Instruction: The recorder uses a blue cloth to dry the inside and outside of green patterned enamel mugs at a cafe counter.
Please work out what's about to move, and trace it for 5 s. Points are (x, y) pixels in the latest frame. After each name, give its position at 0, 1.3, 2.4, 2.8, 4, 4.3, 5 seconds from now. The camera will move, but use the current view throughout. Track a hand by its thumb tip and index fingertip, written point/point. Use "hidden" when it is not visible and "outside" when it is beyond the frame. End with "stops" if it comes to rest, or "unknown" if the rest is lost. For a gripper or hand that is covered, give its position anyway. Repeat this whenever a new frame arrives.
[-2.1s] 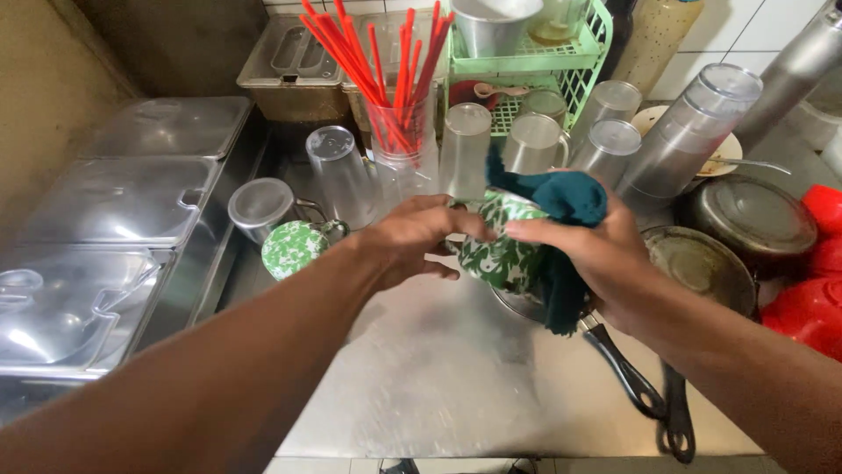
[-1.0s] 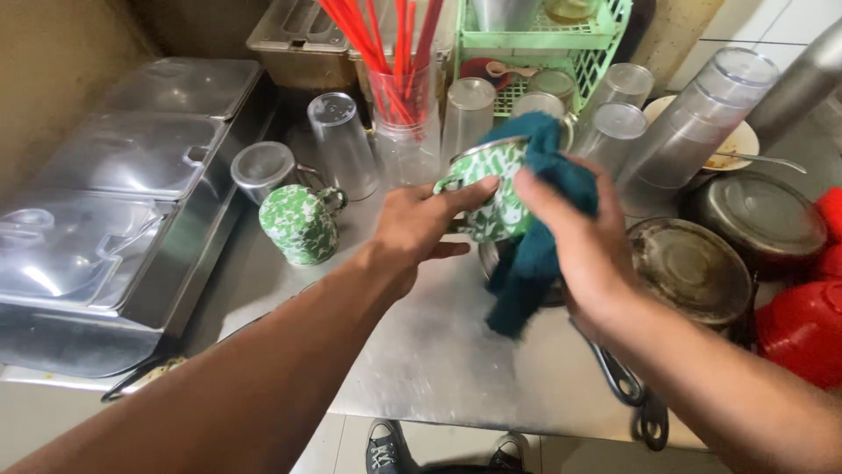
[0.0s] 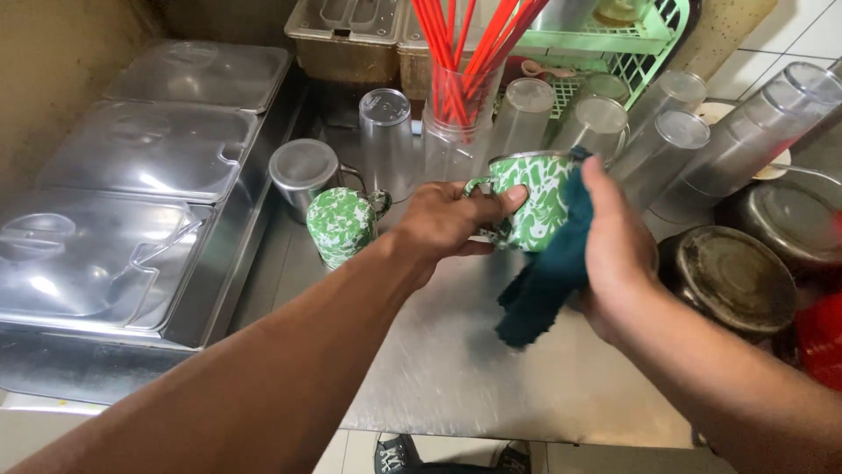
green patterned enamel mug: (533, 200) (592, 232) (556, 245) (541, 241) (504, 230) (531, 230) (589, 235)
dark blue cloth: (550, 267) (621, 290) (598, 290) (581, 288) (538, 281) (569, 289) (623, 293)
left hand: (525, 192)/(513, 207) (595, 227)/(562, 244) (560, 241)/(537, 254) (544, 237)/(525, 253) (504, 226)/(488, 237) (516, 223)/(507, 239) (588, 233)/(565, 248)
right hand: (602, 164)/(566, 181) (654, 196)/(614, 207) (607, 195)/(571, 211) (599, 182)/(557, 208) (546, 188)/(536, 203) (580, 182)/(550, 202) (643, 190)/(610, 214)

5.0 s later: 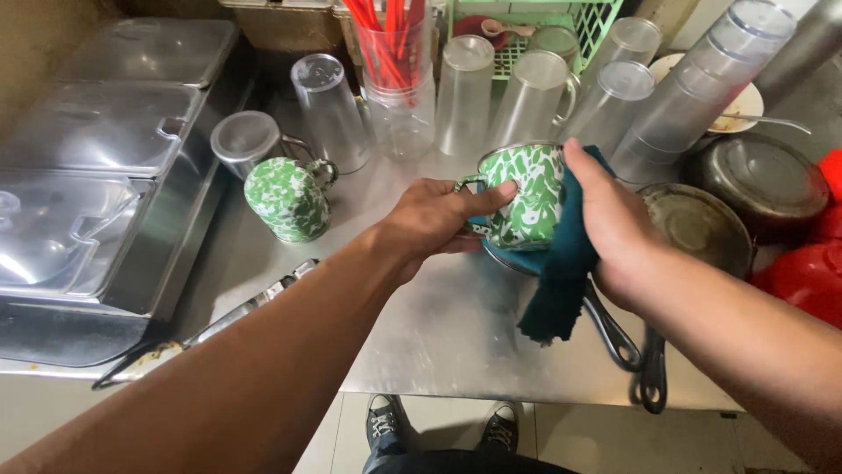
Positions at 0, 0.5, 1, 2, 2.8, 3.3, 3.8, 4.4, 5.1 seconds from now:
green patterned enamel mug: (524, 196) (551, 190) (493, 190) (455, 186) (454, 196) (503, 193) (485, 201) (467, 200) (412, 191)
dark blue cloth: (563, 255) (584, 255) (531, 245) (477, 254) (473, 254) (537, 253) (516, 242) (515, 230) (457, 219)
left hand: (512, 192)/(503, 211) (537, 193)/(524, 208) (483, 191)/(463, 204) (427, 184)/(430, 199) (457, 193)/(425, 213) (486, 194)/(467, 214) (483, 199)/(455, 219) (477, 205)/(464, 215) (426, 195)/(421, 202)
right hand: (574, 144)/(552, 174) (608, 139)/(566, 166) (543, 139)/(513, 170) (514, 147)/(472, 165) (492, 168)/(475, 188) (560, 144)/(505, 168) (534, 153)/(513, 165) (522, 158)/(506, 162) (453, 150)/(449, 149)

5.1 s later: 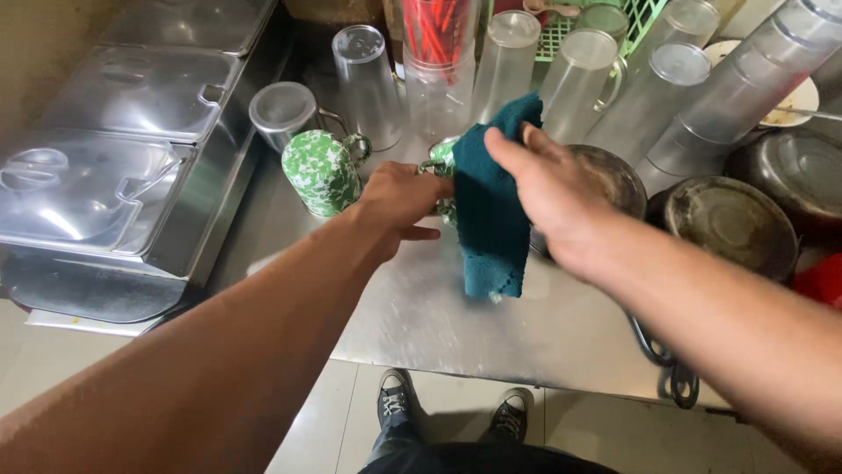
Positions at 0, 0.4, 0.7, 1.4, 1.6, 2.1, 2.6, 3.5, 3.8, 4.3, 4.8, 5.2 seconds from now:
green patterned enamel mug: (447, 174) (488, 166) (449, 174) (505, 160) (492, 154) (543, 187) (543, 169) (534, 165) (541, 150) (475, 148) (517, 136) (487, 142)
dark blue cloth: (492, 204) (527, 223) (480, 219) (516, 234) (500, 222) (556, 256) (556, 236) (540, 230) (546, 224) (493, 206) (528, 209) (507, 198)
left hand: (462, 178)/(454, 185) (460, 168)/(450, 178) (458, 171)/(447, 184) (492, 156)/(485, 174) (503, 163)/(479, 172) (534, 179)/(519, 196) (553, 180)/(504, 198) (538, 178)/(494, 200) (530, 147)/(503, 167) (483, 167)/(453, 185) (496, 132)/(493, 148) (482, 156)/(470, 175)
right hand: (495, 133)/(488, 132) (564, 116)/(521, 140) (499, 138)/(482, 154) (573, 126)/(529, 150) (515, 157)/(525, 151) (603, 147)/(554, 162) (585, 156)/(583, 144) (583, 151)/(573, 157) (603, 108)/(547, 127) (498, 140)/(516, 139) (591, 82)/(519, 131) (512, 146)/(540, 119)

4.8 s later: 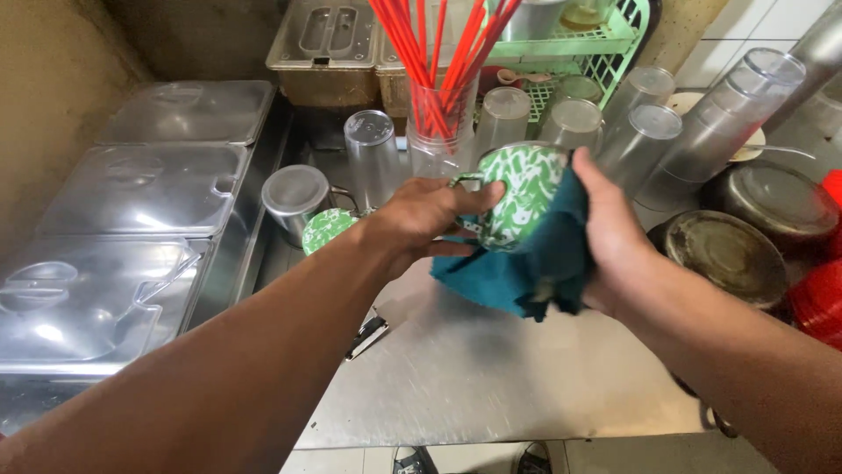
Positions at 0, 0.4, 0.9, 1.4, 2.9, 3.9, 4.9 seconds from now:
green patterned enamel mug: (518, 194) (491, 200) (554, 180) (590, 188) (477, 173) (493, 213) (557, 224)
dark blue cloth: (537, 258) (517, 250) (571, 232) (604, 235) (498, 234) (522, 263) (573, 270)
left hand: (505, 194)/(495, 205) (484, 213)/(473, 230) (545, 185)/(520, 205) (574, 198)/(542, 216) (489, 177)/(436, 193) (496, 219)/(451, 230) (576, 232)/(509, 233)
right hand: (578, 144)/(515, 188) (519, 204)/(534, 176) (593, 158)/(564, 174) (633, 153)/(574, 179) (497, 174)/(518, 165) (518, 205)/(530, 203) (593, 186)/(554, 211)

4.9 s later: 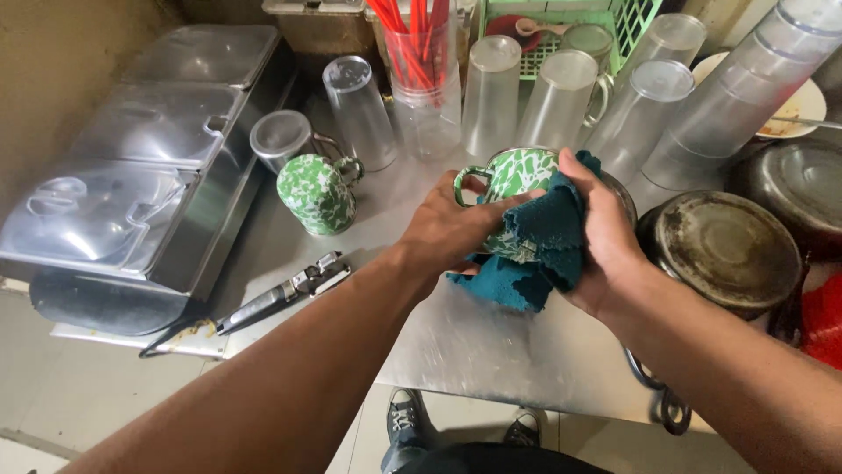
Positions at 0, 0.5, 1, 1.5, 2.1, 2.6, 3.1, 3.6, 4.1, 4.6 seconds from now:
green patterned enamel mug: (520, 190) (511, 214) (458, 214) (441, 207) (430, 224) (436, 228) (436, 249) (427, 264) stops
green patterned enamel mug: (316, 194) (316, 194) (316, 194) (316, 194) (316, 194) (316, 194) (316, 194) (316, 194) (332, 201) (341, 209)
dark blue cloth: (539, 242) (531, 264) (499, 245) (456, 257) (475, 257) (484, 262) (559, 228) (517, 211) (448, 197) (443, 208)
left hand: (536, 200)/(482, 197) (522, 222)/(476, 221) (444, 196)/(451, 214) (447, 223)/(414, 203) (414, 213)/(420, 210) (425, 214)/(397, 212) (440, 283)/(427, 213) (396, 193)/(366, 158) (343, 215)/(333, 151) (341, 215)/(343, 172)
right hand: (569, 150)/(531, 177) (557, 178)/(514, 205) (493, 161)/(464, 185) (450, 184)/(456, 198) (467, 198)/(484, 198) (472, 218)/(489, 207) (566, 185)/(587, 165) (512, 167)/(531, 149) (415, 156)/(432, 134) (407, 164)/(430, 145)

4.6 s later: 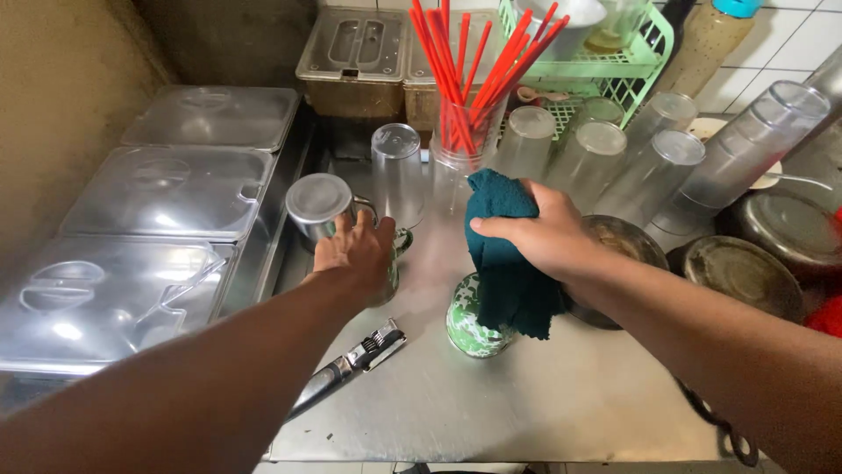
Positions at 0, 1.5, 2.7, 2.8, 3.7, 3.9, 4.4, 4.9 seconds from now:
green patterned enamel mug: (382, 266) (620, 209) (659, 234) (673, 229) (556, 181) (553, 177) (534, 178) (564, 201)
dark blue cloth: (510, 261) (628, 244) (660, 255) (672, 252) (564, 220) (570, 216) (559, 217) (601, 234)
left hand: (381, 272)/(379, 229) (631, 209)/(576, 207) (645, 238)/(605, 243) (652, 240)/(613, 245) (553, 199)/(516, 210) (543, 202)/(519, 209) (527, 203)/(515, 212) (560, 205)/(538, 215)
right hand: (478, 222)/(487, 202) (634, 161)/(601, 170) (671, 154)/(603, 193) (686, 146)/(617, 180) (593, 134)/(569, 144) (590, 129)/(569, 147) (593, 132)/(567, 165) (632, 131)/(559, 162)

